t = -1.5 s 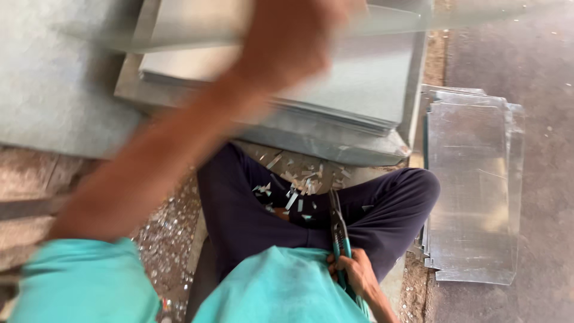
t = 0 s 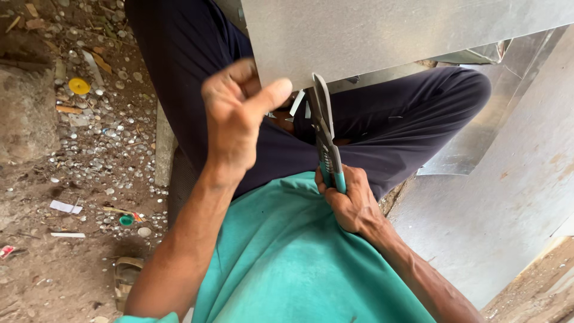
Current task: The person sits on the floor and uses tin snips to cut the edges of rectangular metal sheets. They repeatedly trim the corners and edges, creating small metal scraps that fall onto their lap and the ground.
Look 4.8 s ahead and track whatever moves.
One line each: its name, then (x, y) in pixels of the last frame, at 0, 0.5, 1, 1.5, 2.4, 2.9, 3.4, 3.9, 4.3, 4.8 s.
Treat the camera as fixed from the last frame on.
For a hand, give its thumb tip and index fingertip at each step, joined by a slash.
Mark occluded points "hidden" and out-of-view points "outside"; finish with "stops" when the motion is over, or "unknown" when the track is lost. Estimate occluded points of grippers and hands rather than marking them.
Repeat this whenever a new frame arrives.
rectangular metal sheet: (386, 31) (295, 35) (322, 49) (316, 44) (316, 45) (295, 40) (289, 42) (287, 35) (284, 41) (276, 54)
teal-handled tin snips: (326, 139) (380, 138) (378, 137) (380, 128) (377, 119) (389, 127) (359, 117) (340, 104) (348, 109) (326, 116)
left hand: (281, 67)/(281, 75) (332, 78)/(329, 104) (388, 84)/(390, 79) (384, 81)/(385, 72) (374, 81)/(376, 74) (316, 96)/(310, 86) (266, 111)/(241, 73) (260, 98)/(228, 63) (267, 94)/(240, 58) (275, 93)/(252, 68)
right hand: (336, 194)/(323, 187) (368, 198)/(355, 174) (364, 194)/(351, 151) (367, 182)/(354, 158) (358, 164)/(350, 154) (388, 181)/(374, 171) (392, 176)/(356, 145) (380, 152)/(357, 137) (369, 166)/(344, 144) (343, 172)/(328, 159)

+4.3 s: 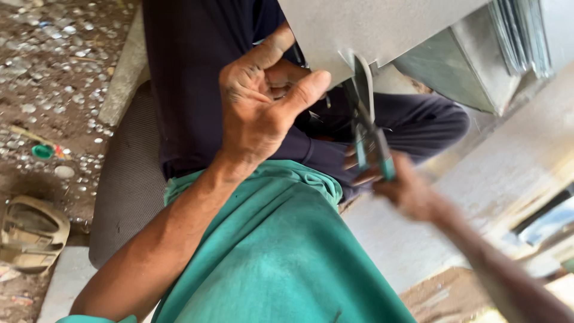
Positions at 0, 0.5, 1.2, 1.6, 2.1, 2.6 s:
rectangular metal sheet: (372, 23) (348, 34) outside (436, 48) (414, 75) (402, 75)
teal-handled tin snips: (369, 121) (345, 121) (364, 169) (387, 182) (390, 173) (375, 174)
left hand: (321, 76)/(305, 18) (326, 78)/(311, 37) (347, 87)/(348, 78) (403, 135)/(412, 124) (427, 151)/(425, 146) (422, 149)/(421, 141)
right hand: (371, 187)/(350, 156) (344, 184)/(330, 166) (346, 219)/(336, 210) (351, 224)/(350, 201) (360, 221)/(357, 191) (348, 224)/(346, 197)

